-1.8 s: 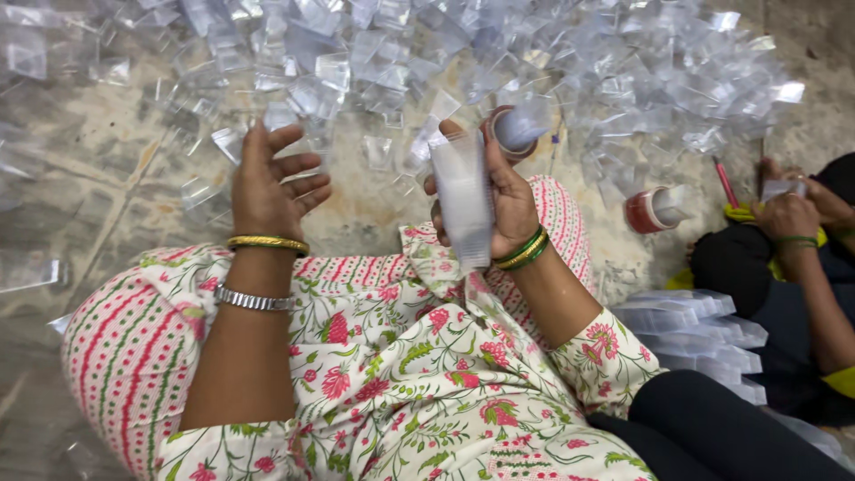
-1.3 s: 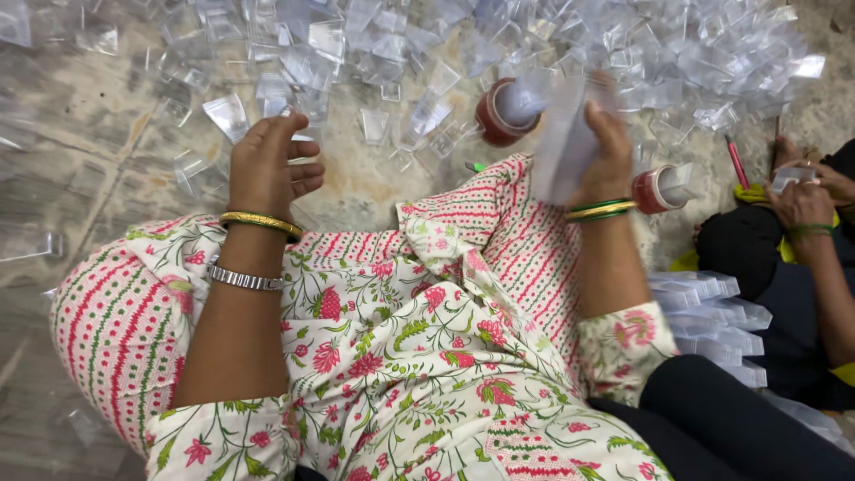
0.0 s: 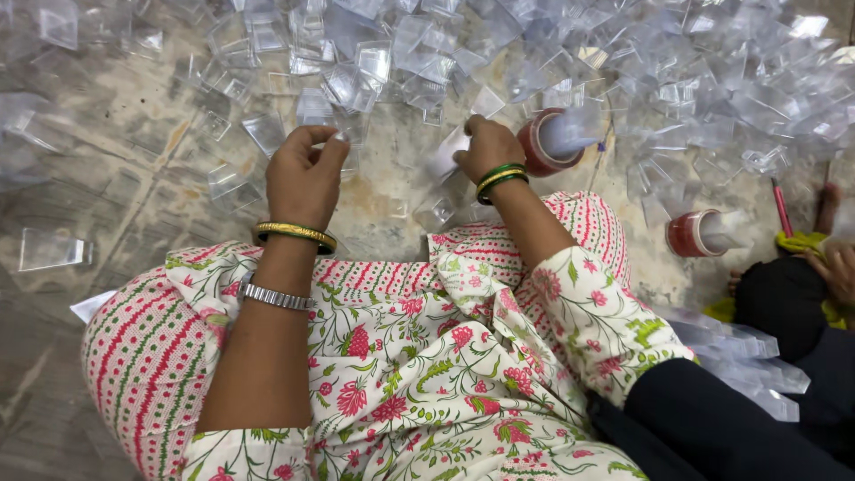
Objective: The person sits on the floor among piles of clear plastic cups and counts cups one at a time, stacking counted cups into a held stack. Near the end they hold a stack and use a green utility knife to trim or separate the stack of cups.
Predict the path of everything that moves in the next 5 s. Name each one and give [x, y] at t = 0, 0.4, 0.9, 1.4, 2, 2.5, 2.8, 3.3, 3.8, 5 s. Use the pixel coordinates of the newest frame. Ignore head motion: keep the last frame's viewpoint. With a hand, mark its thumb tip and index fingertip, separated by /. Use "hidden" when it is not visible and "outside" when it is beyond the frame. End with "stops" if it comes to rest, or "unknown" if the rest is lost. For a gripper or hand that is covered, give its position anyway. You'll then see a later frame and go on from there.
stack of clear plastic cups: hidden hidden [402, 179] [403, 177] [401, 180] [351, 166] [342, 156] stops
left hand: [341, 140]/[336, 139] [376, 162]/[364, 152] [416, 196]/[417, 155] [421, 193]/[394, 158] [421, 201]/[416, 154] [347, 115]/[323, 120] [327, 110]/[328, 127] [325, 106]/[322, 123] [329, 108]/[324, 123] [331, 110]/[322, 123]
right hand: [458, 152]/[469, 133] [435, 153]/[436, 143] [442, 174]/[433, 165] [448, 170]/[433, 163] [437, 179]/[429, 173] [439, 176]/[436, 169] [413, 168]/[416, 159] [434, 145]/[433, 136] [417, 199]/[416, 181] [375, 244]/[377, 237]

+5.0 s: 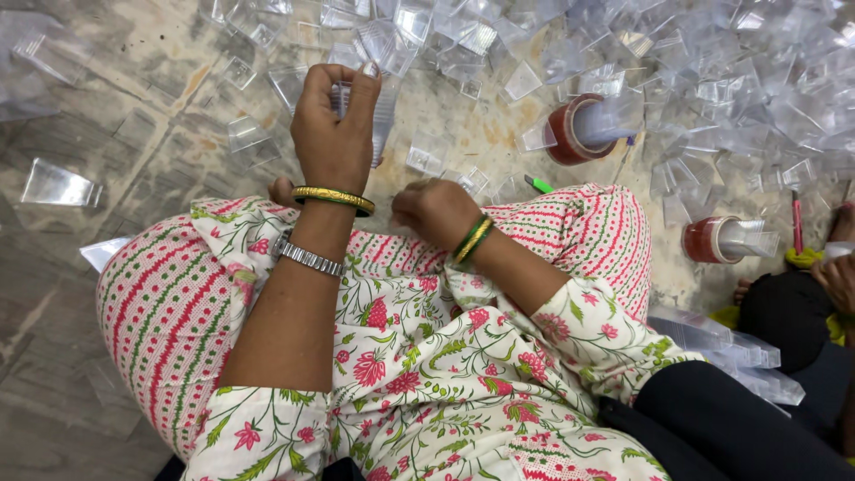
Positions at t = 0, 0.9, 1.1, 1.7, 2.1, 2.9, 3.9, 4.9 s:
stack of clear plastic cups: [373, 118] [397, 170] [412, 172] [396, 149] [394, 149] [398, 151] [412, 177] [389, 135]
left hand: [372, 71]/[359, 84] [419, 131]/[398, 134] [427, 167]/[408, 137] [406, 98]/[385, 98] [400, 91]/[379, 97] [403, 96]/[387, 103] [437, 170]/[420, 125] [399, 99]/[366, 69]
right hand: [395, 217]/[398, 210] [470, 149]/[463, 132] [470, 157]/[460, 139] [472, 158]/[469, 140] [437, 188]/[437, 158] [460, 159]/[459, 146] [435, 141]/[427, 157] [487, 131]/[456, 90]

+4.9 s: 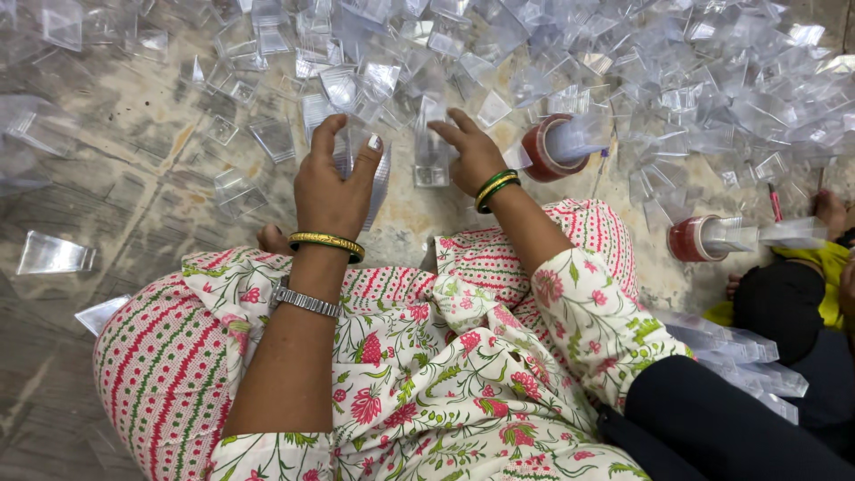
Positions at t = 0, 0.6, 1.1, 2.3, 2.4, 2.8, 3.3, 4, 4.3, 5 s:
stack of clear plastic cups: [370, 174] [371, 175] [369, 179] [370, 184] [374, 186] [380, 187] [399, 208] [377, 182] [380, 189] [411, 209]
short stack of clear plastic cups: [432, 127] [432, 127] [432, 127] [432, 127] [432, 127] [432, 127] [432, 127] [428, 154] [441, 175] [451, 173]
clear plastic cup: [430, 171] [430, 171] [430, 171] [430, 171] [430, 171] [421, 205] [436, 173] hidden hidden hidden
left hand: [376, 141]/[343, 115] [376, 132]/[348, 125] [372, 134]/[343, 130] [378, 138]/[347, 126] [384, 139]/[351, 127] [387, 146]/[359, 136] [413, 203]/[388, 169] [379, 145]/[349, 128] [387, 140]/[362, 119] [423, 199]/[411, 163]
right hand: [466, 158]/[432, 123] [443, 205]/[443, 188] [457, 195]/[463, 172] [483, 179]/[476, 169] [463, 171]/[459, 163] [406, 216]/[414, 193] [444, 186]/[430, 174] [432, 187]/[431, 161] [449, 155]/[446, 153] [455, 153]/[449, 152]

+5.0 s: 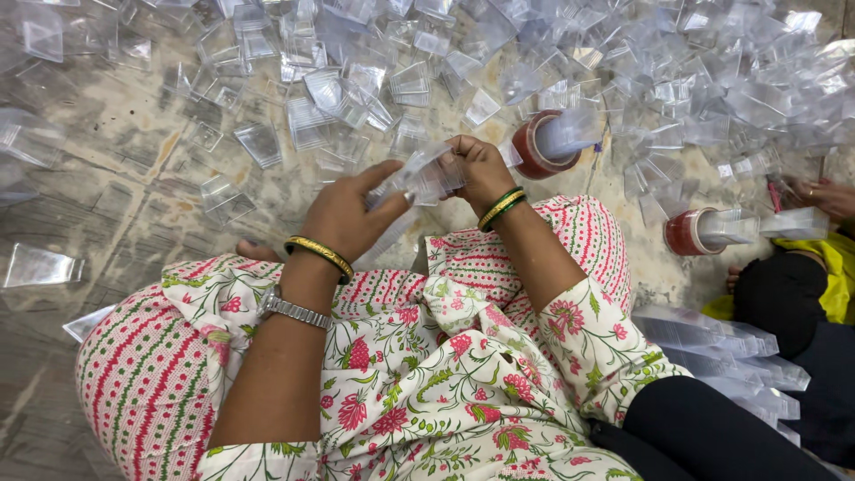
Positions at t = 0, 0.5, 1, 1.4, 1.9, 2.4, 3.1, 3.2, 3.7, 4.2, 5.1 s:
stack of clear plastic cups: [398, 211] [403, 212] [404, 210] [393, 205] [374, 190] [446, 191] [641, 157] [666, 197] hidden hidden hidden
left hand: [407, 201]/[396, 165] [416, 206]/[416, 159] [412, 204]/[414, 160] [394, 159]/[403, 138] [338, 128]/[364, 116] [281, 122]/[325, 127] [295, 126]/[323, 132] [306, 126]/[325, 131] [301, 133]/[310, 134] [256, 128]/[238, 111] [247, 119]/[216, 105]
right hand: [442, 153]/[436, 152] [430, 180]/[420, 172] [429, 173]/[422, 169] [448, 146]/[419, 149] [438, 160]/[422, 118] [472, 128]/[414, 127] [643, 126]/[653, 97] [638, 181]/[660, 143] [622, 299]/[631, 292] [642, 219]/[654, 226] [403, 194]/[378, 158]

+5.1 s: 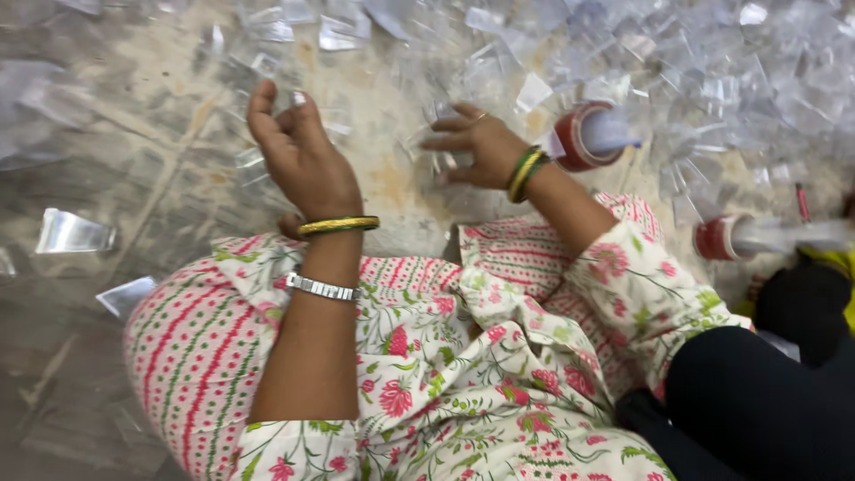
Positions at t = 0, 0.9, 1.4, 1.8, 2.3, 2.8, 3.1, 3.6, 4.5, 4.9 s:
stack of clear plastic cups: hidden [459, 179] [505, 180] [497, 175] [476, 198] [463, 180] [432, 173] [406, 162] [424, 180] [417, 176]
left hand: [301, 99]/[268, 81] [420, 191]/[410, 166] [417, 177]/[419, 163] [441, 180]/[437, 174] [487, 225]/[497, 160] [475, 205]/[463, 156] [468, 156]/[438, 133] [445, 141]/[419, 141] [437, 194]/[409, 165] [424, 145]/[411, 148]
right hand: [441, 183]/[419, 144] [476, 164]/[475, 157] [516, 172]/[513, 158] [515, 160]/[510, 153] [487, 177]/[478, 164] [513, 152]/[510, 141] [478, 210]/[485, 190] [490, 187]/[497, 174] [449, 179]/[444, 166] [452, 126]/[430, 89]

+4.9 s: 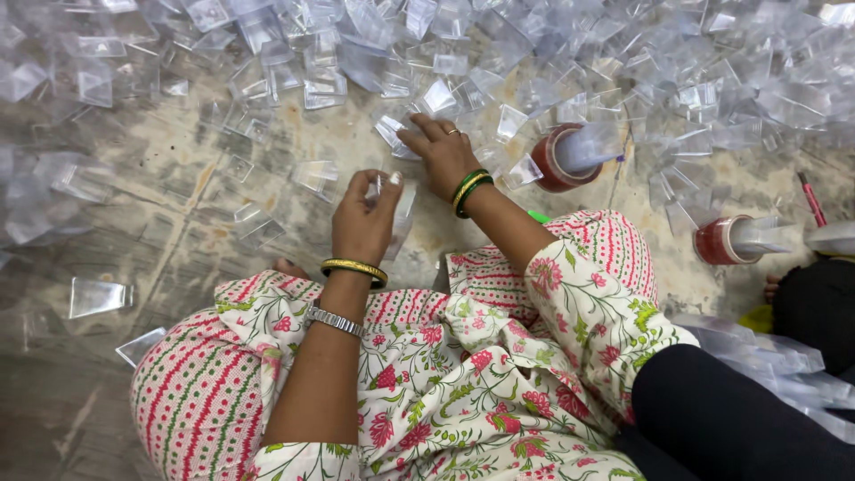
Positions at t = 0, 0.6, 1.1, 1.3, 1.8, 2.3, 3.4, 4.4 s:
stack of clear plastic cups: [394, 214] [399, 228] [427, 207] [425, 206] [407, 214] [401, 215] [399, 213] [407, 214]
left hand: [396, 185]/[387, 189] [411, 203]/[399, 194] [436, 222]/[433, 183] [439, 221]/[436, 178] [415, 184]/[391, 174] [409, 181]/[395, 180] [406, 176]/[392, 185] [418, 202]/[396, 193]
right hand: [429, 163]/[403, 133] [446, 179]/[453, 180] [463, 205]/[456, 187] [463, 206]/[457, 192] [506, 193]/[504, 191] [485, 174]/[479, 169] [446, 189]/[442, 176] [449, 182]/[441, 172]

